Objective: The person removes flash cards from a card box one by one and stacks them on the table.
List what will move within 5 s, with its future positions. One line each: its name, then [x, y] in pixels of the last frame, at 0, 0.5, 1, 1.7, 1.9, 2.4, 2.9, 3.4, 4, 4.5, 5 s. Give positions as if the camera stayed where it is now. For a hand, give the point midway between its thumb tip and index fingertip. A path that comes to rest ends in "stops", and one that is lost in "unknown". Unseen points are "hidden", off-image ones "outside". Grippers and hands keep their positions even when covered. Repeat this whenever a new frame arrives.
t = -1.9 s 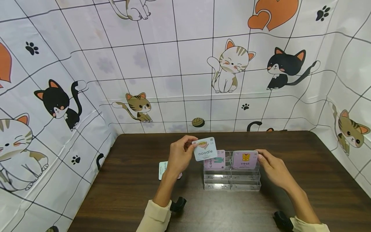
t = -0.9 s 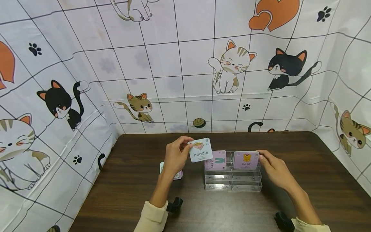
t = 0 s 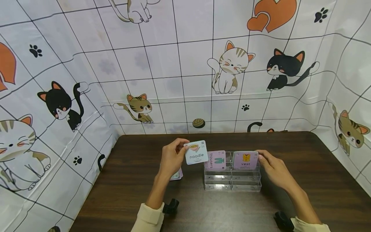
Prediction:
light blue noodle flash card: [196, 152] [191, 152] [185, 152] [180, 154] [179, 154] [177, 157] [175, 157] [172, 159] [169, 161] stops
left hand: [190, 144] [186, 145] [180, 145] [175, 146] [173, 147] [171, 149] [169, 149] [167, 151] [163, 153] stops

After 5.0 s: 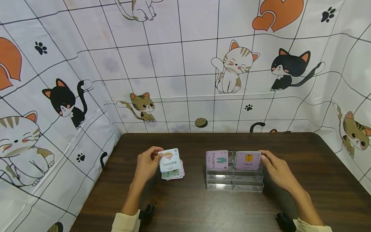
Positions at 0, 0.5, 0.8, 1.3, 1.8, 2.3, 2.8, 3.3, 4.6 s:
light blue noodle flash card: [169, 160] [170, 162] [170, 163] [170, 163] [172, 164] [172, 166] [172, 166] [174, 170] [174, 170]
left hand: [164, 152] [165, 154] [165, 155] [165, 156] [166, 157] [167, 158] [168, 157] [167, 157] [172, 156]

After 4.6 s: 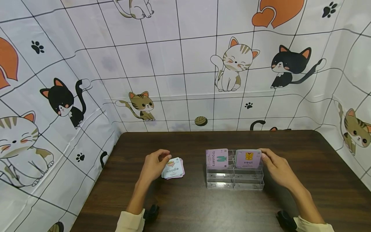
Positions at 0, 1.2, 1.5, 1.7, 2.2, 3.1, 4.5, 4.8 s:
left hand: [172, 155] [180, 153] [184, 153] [186, 153] [191, 152] [201, 151] [211, 150] [212, 150]

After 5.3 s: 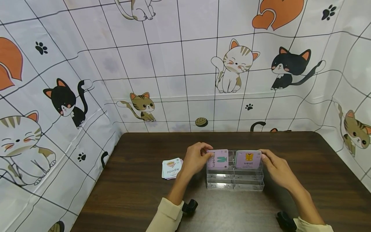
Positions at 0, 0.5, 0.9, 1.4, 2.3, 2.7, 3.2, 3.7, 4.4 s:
pink trousers flash card: [217, 159] [217, 153] [212, 150] [210, 152] [206, 154] [204, 154] [203, 154] [198, 155] [193, 155]
left hand: [214, 152] [212, 147] [208, 144] [205, 145] [202, 145] [199, 146] [198, 146] [194, 146] [189, 147]

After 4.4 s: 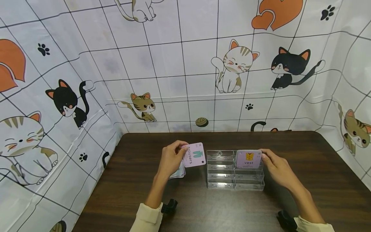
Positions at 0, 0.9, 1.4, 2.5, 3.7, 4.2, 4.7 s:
pink trousers flash card: [194, 155] [183, 156] [180, 157] [168, 160] [165, 162] [166, 165] [167, 167]
left hand: [190, 146] [182, 148] [178, 149] [168, 149] [167, 152] [168, 155] [169, 156]

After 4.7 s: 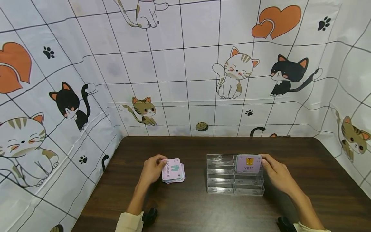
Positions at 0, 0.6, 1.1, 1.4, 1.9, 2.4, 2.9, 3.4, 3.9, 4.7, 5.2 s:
left hand: [168, 160] [168, 161] [168, 160] [170, 158] [179, 155] [189, 154] [195, 154] [204, 153] [210, 154] [217, 155] [220, 155]

